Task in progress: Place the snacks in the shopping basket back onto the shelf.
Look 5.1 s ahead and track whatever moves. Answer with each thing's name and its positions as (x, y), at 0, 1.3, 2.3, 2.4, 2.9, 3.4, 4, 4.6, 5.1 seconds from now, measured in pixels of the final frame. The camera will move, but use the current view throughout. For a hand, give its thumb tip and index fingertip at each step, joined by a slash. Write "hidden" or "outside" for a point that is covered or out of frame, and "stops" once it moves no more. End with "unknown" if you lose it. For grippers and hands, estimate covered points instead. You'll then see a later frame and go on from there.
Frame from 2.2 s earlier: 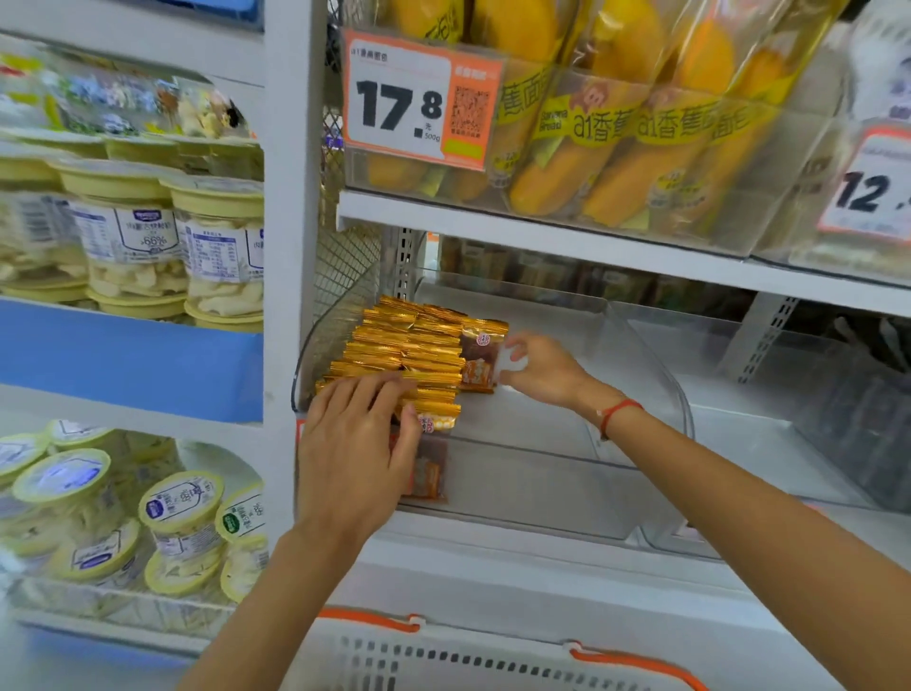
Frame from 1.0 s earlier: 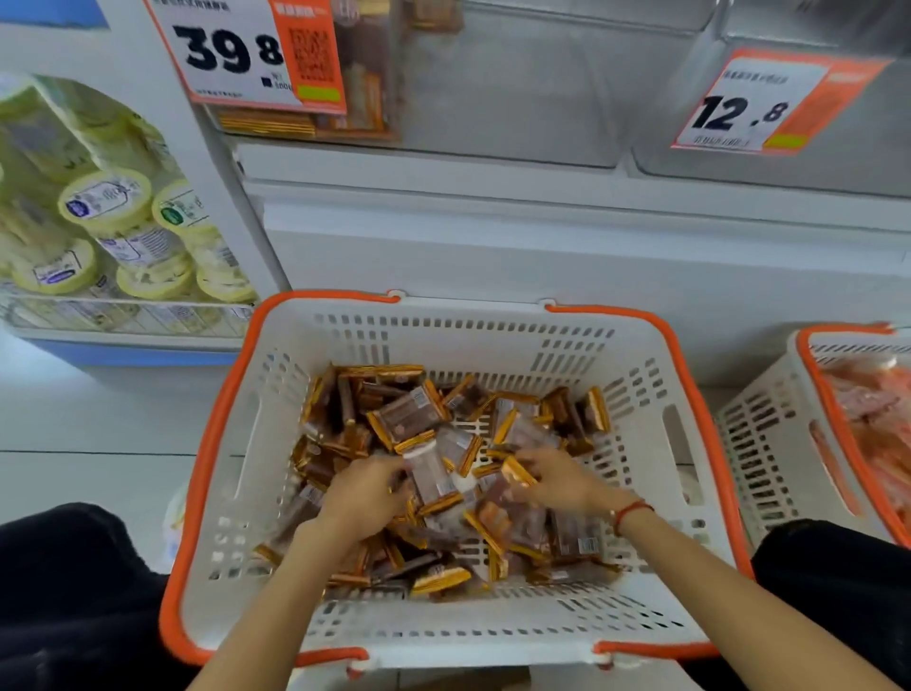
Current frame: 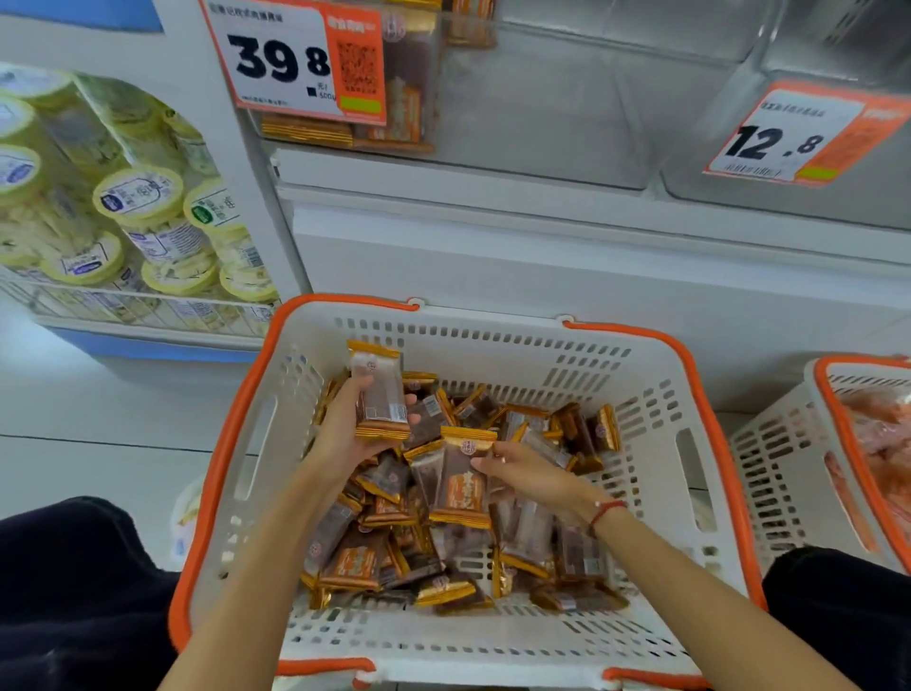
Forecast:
bunch of gold-edged brown snack packets: (379, 390) (370, 402) (470, 353) (472, 322) outside outside outside stops
left hand: (375, 377)/(398, 375) (364, 370)/(357, 370) (451, 319)/(488, 338) (472, 287)/(471, 292) outside outside outside/(373, 2) outside/(373, 6) outside
right hand: (469, 464)/(470, 473) (436, 379)/(425, 392) (481, 333)/(486, 330) (479, 318)/(489, 303) outside outside (470, 20)/outside outside (493, 3)/outside

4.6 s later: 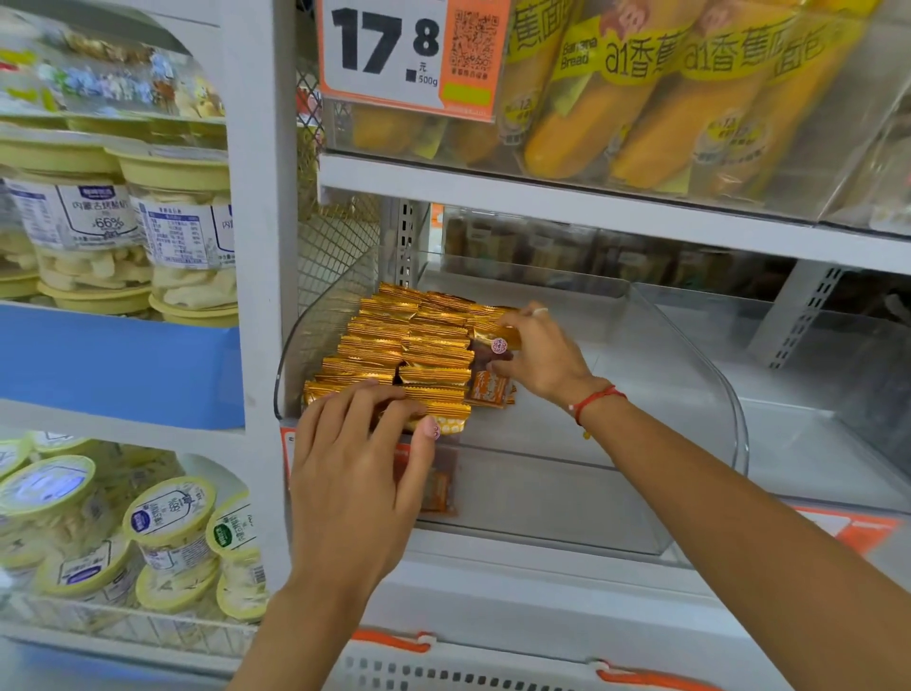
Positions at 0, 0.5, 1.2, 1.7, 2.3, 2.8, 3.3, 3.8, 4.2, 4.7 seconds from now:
left hand: (417, 417)/(413, 415) (422, 416)/(417, 399) outside outside outside outside outside outside outside outside
right hand: (488, 364)/(497, 319) (504, 380)/(515, 324) outside outside outside outside outside outside outside outside

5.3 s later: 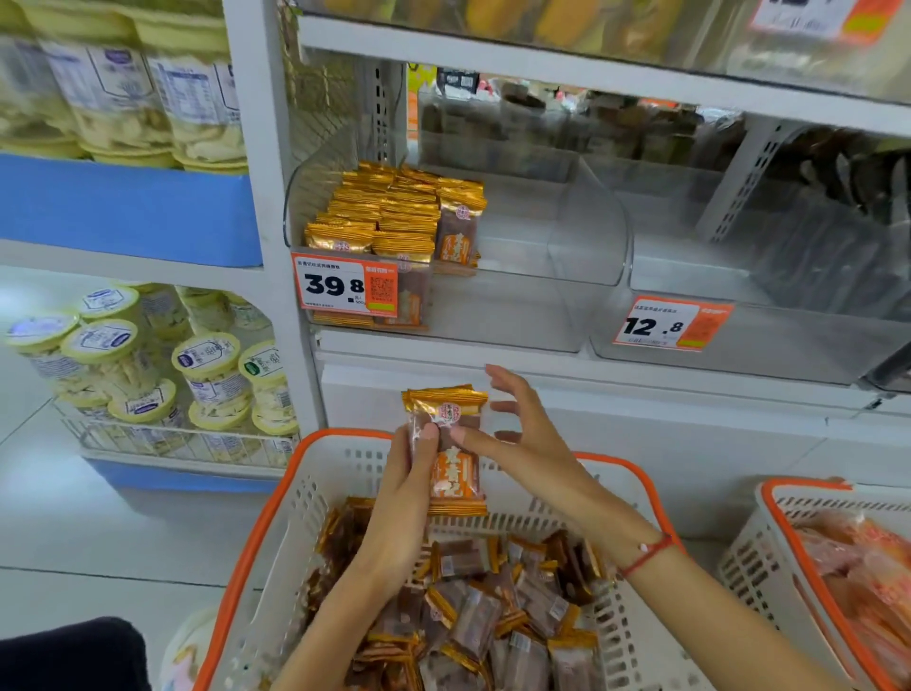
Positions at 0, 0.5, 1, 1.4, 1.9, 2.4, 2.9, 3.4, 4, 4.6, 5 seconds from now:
bunch of gold-edged brown snack packets: (448, 450) (482, 219) (464, 247) stops
bunch of gold-edged brown snack packets: hidden hidden hidden hidden hidden hidden hidden hidden (476, 550) (429, 513) (413, 527)
left hand: (440, 425)/(448, 404) (444, 200)/(445, 183) (398, 246)/(399, 243) (399, 244)/(395, 247) (400, 245)/(395, 245) (400, 247)/(394, 247) (402, 271)/(395, 256) (391, 567)/(402, 546) (426, 539)/(426, 542) (434, 529)/(429, 519) (430, 540)/(422, 527)
right hand: (450, 426)/(472, 364) (470, 212)/(485, 189) (456, 256)/(457, 225) (454, 262)/(460, 216) (454, 262)/(457, 205) (456, 261)/(450, 201) (465, 323)/(447, 315) (485, 628)/(465, 591) (490, 531)/(477, 557) (498, 586)/(507, 577) (516, 572)/(522, 562)

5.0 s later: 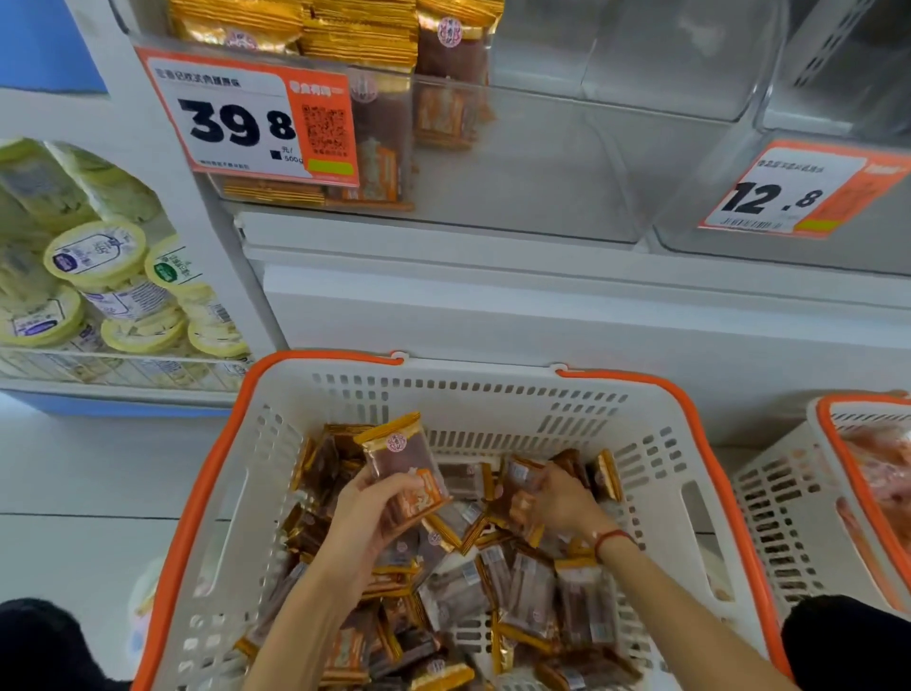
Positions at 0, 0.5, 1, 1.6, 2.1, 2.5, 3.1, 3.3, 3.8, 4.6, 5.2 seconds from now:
bunch of gold-edged brown snack packets: (404, 467) (427, 472) (361, 481) (395, 447) (458, 418) (474, 205) (508, 19) (461, 88) (454, 127) (450, 116) (453, 115)
left hand: (426, 485)/(415, 464) (411, 443)/(411, 448) (358, 471)/(363, 465) (389, 432)/(384, 418) (430, 377)/(454, 393) (486, 162)/(472, 138) (370, 32)/(380, 79) (368, 32)/(375, 75) (366, 19)/(370, 58) (360, 8)/(367, 43) (251, 441)/(199, 382)
right hand: (523, 498)/(529, 487) (439, 502)/(451, 465) (460, 504)/(462, 458) (532, 498)/(519, 463) (458, 402)/(467, 342) (460, 204)/(457, 132) (497, 6)/outside (443, 100)/(443, 45) (451, 106)/(445, 13) (471, 71)/outside (430, 456)/(409, 455)

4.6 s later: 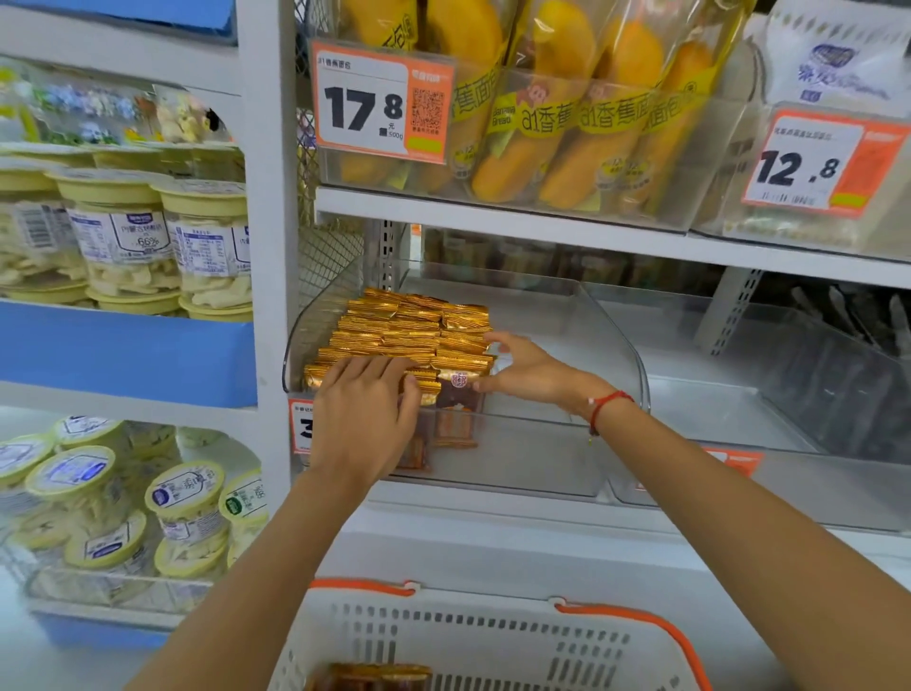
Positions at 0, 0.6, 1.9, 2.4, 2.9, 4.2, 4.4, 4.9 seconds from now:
bunch of gold-edged brown snack packets: hidden hidden outside outside outside (431, 621) (440, 553) (494, 344)
left hand: (409, 374)/(409, 376) (273, 682)/(243, 615) outside outside outside (399, 644)/(413, 624) (443, 556)/(449, 547) (498, 369)/(504, 307)
right hand: (471, 387)/(478, 337) outside outside outside outside (449, 625)/(447, 592) (453, 559)/(462, 514) (499, 365)/(517, 293)

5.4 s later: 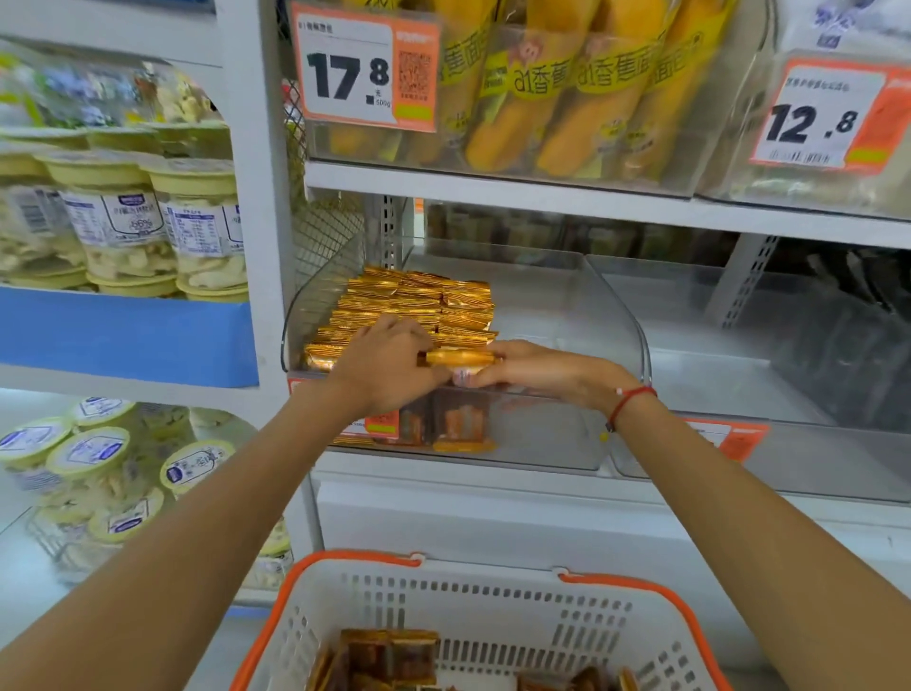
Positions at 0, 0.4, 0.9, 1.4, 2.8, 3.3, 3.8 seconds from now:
left hand: (450, 366)/(436, 342) (455, 356)/(452, 337) (449, 354)/(454, 317) (276, 688)/(243, 619) outside outside outside
right hand: (460, 383)/(453, 366) (463, 377)/(454, 353) (478, 369)/(468, 341) outside outside outside/(472, 678) outside

